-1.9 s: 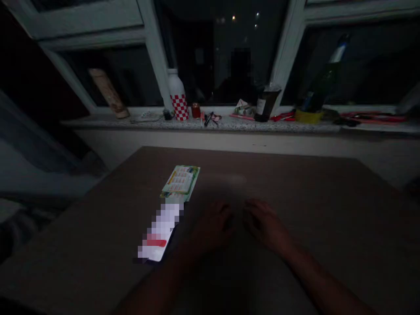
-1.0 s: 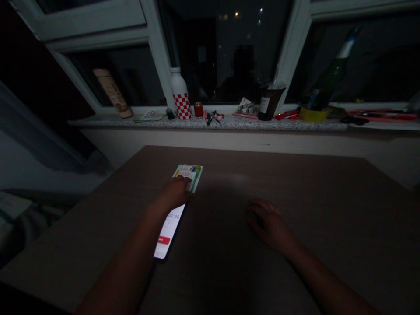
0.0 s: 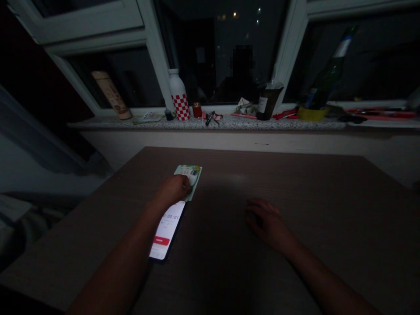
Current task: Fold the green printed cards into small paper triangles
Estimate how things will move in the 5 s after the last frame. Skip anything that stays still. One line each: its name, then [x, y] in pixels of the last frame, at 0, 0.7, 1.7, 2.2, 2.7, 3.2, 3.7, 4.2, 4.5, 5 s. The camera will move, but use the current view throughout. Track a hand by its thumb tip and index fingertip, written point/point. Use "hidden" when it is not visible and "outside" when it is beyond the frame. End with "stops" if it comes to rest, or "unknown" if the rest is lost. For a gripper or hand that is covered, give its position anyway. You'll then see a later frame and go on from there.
green printed card: [188, 179] [244, 195] [253, 226] stops
left hand: [189, 188]/[187, 190] [251, 220]/[252, 216] [246, 220]/[242, 214] [244, 215]/[245, 220] stops
right hand: [250, 218]/[245, 211] [251, 219]/[249, 199] [257, 219]/[251, 209] stops

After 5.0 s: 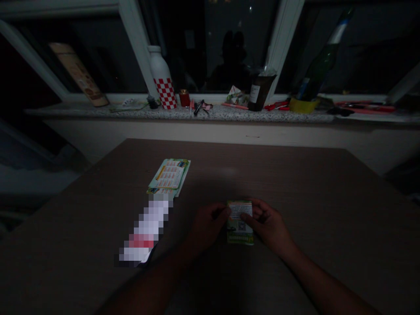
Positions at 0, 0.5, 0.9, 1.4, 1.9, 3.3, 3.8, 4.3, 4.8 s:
left hand: [231, 209]/[233, 215] [231, 209]/[233, 213] [230, 206]/[231, 213] [229, 206]/[231, 213] [228, 205]/[232, 211] [228, 206]/[230, 214] [225, 208]/[224, 214] stops
right hand: [243, 214]/[243, 203] [243, 215]/[244, 202] [243, 214]/[241, 205] [243, 213]/[242, 202] [242, 212]/[242, 203] [250, 203]/[246, 209] [244, 210]/[240, 211] [244, 208]/[240, 210] [245, 217]/[240, 210]

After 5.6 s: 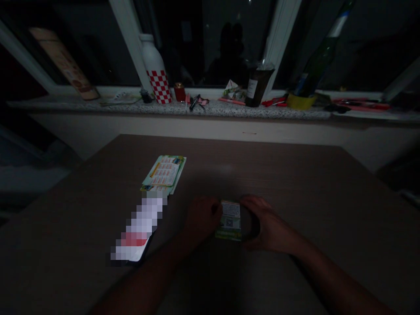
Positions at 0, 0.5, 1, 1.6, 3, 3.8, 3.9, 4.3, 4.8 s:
green printed card: [230, 220] [230, 217] [239, 226] [242, 212] [237, 213] [237, 212] [236, 206] [235, 205] [239, 213]
left hand: [221, 206]/[220, 211] [220, 201]/[218, 209] [227, 214]/[223, 221] [233, 214]/[234, 216] [231, 214]/[228, 219] [231, 212]/[228, 218] [229, 208]/[228, 214] [226, 212]/[223, 195] [233, 215]/[234, 213]
right hand: [245, 250]/[237, 202] [246, 218]/[240, 204] [247, 223]/[237, 217] [238, 222]/[235, 218] [249, 207]/[249, 205] [251, 205]/[249, 197] [247, 207]/[247, 204] [252, 214]/[248, 209] [246, 219]/[245, 216]

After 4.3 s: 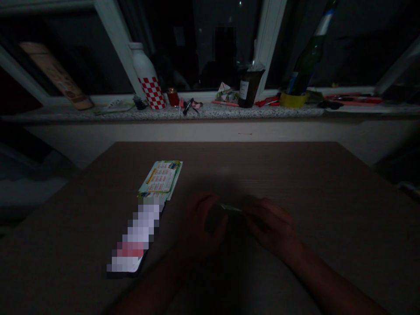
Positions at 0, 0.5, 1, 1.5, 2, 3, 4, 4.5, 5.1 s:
green printed card: [231, 209] [235, 217] [236, 218] [233, 218] [235, 218] [233, 213] [237, 215] [231, 210] [239, 214]
left hand: [222, 217]/[219, 200] [229, 219]/[230, 217] [232, 223]/[233, 223] [225, 217]/[228, 217] [220, 217]/[222, 210] [221, 209]/[221, 213] [229, 226]/[223, 220] [221, 212]/[215, 212] [230, 221]/[227, 213]
right hand: [248, 217]/[243, 213] [243, 222]/[241, 220] [239, 226]/[239, 227] [241, 225]/[240, 226] [249, 222]/[247, 223] [253, 208]/[251, 199] [243, 216]/[241, 217] unknown

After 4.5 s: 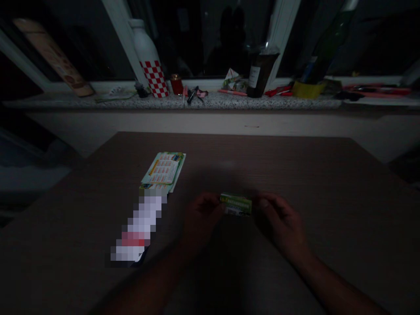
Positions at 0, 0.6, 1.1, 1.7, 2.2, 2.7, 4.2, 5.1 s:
green printed card: [236, 205] [244, 210] [242, 222] [241, 224] [240, 225] [239, 225] [237, 223] [236, 219]
left hand: [226, 206]/[219, 207] [235, 216]/[232, 207] [236, 214]/[237, 215] [235, 216]/[235, 216] [233, 214]/[235, 216] [233, 214]/[235, 218] [228, 210]/[230, 213] [226, 208]/[227, 211]

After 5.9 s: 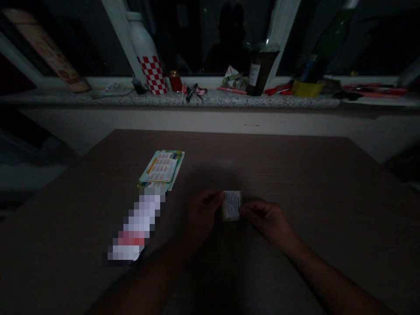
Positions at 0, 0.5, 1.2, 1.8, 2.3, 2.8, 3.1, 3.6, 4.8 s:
green printed card: [232, 206] [229, 202] [228, 199] [230, 207] [237, 212] [240, 213] [242, 218] [241, 218] [245, 222]
left hand: [226, 194]/[226, 195] [224, 191]/[224, 192] [221, 190]/[221, 191] [222, 196]/[222, 197] [229, 209]/[229, 210] [230, 215]/[233, 213] [235, 225]/[239, 219] [236, 226]/[237, 225] [241, 231]/[241, 231]
right hand: [239, 209]/[238, 215] [237, 209]/[236, 214] [237, 209]/[237, 216] [240, 210]/[238, 209] [245, 210]/[245, 211] [253, 218]/[251, 218] [248, 227]/[244, 225] unknown

